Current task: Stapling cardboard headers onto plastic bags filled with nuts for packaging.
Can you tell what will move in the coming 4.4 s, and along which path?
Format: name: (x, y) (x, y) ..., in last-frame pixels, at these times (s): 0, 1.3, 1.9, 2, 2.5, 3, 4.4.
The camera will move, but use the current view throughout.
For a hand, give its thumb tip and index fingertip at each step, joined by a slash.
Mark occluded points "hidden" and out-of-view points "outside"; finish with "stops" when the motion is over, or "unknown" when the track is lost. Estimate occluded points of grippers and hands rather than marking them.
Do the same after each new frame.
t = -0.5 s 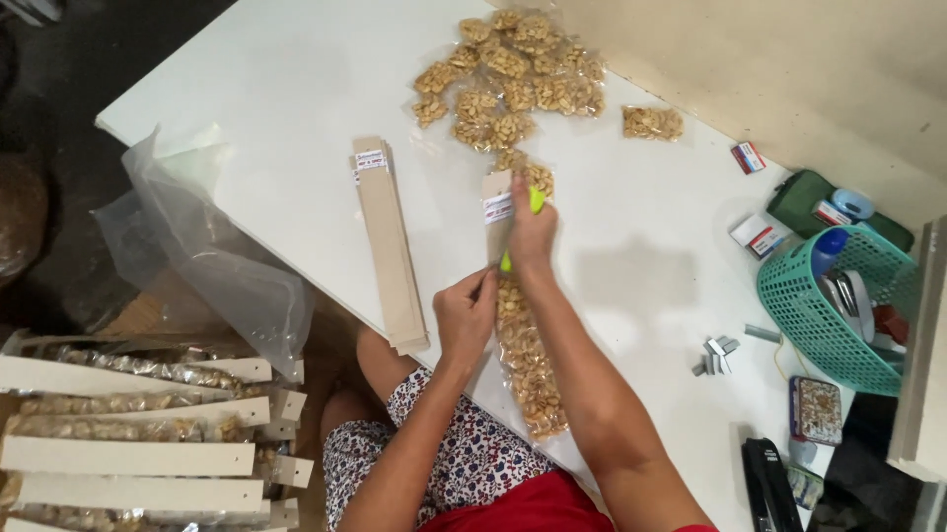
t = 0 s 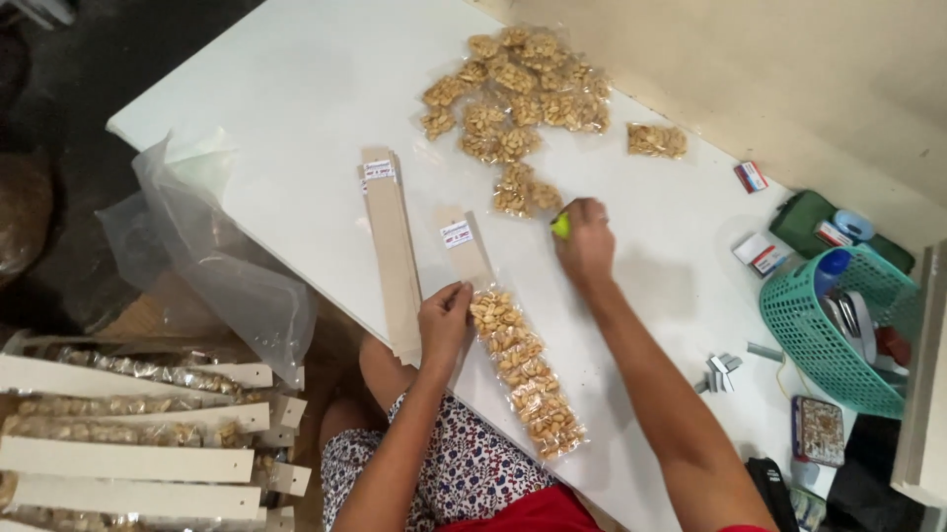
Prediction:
lime green stapler: (561, 225) (501, 235) (559, 239) (567, 243) (519, 235) (551, 221) (575, 339)
cardboard strip with stapled nut packets: (511, 343) (522, 341) (521, 349) (521, 351) (526, 356) (525, 353) outside
small nut packet: (545, 199) (506, 299) hidden hidden hidden hidden hidden
small nut packet: (512, 199) (512, 199) (537, 256) (544, 278) (492, 296) (503, 299) hidden
left hand: (472, 286)/(472, 285) (483, 285)/(487, 285) (470, 285)/(466, 282) (472, 285)/(471, 277) (463, 287)/(480, 278) (482, 274)/(488, 276) outside
right hand: (558, 233)/(567, 213) (481, 189)/(486, 223) (547, 247)/(542, 228) (544, 263)/(533, 230) (500, 268)/(494, 224) (557, 168)/(535, 195) (556, 301)/(557, 322)

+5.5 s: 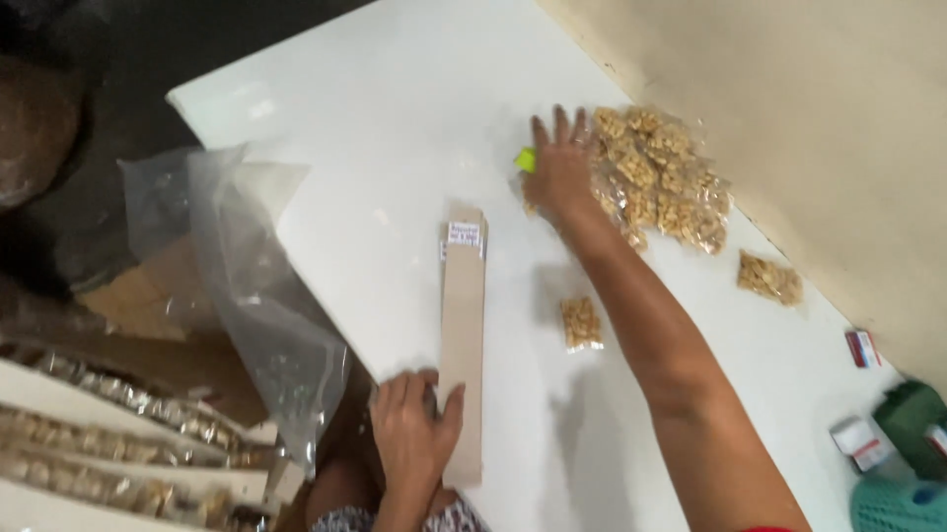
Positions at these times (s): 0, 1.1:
lime green stapler: (527, 160) outside
labelled cardboard strip: (463, 343) (420, 356)
bunch of small nut packets: (644, 174) (685, 388)
left hand: (458, 388)/(438, 383) (427, 463)/(414, 413)
right hand: (526, 170)/(533, 113) outside/(590, 484)

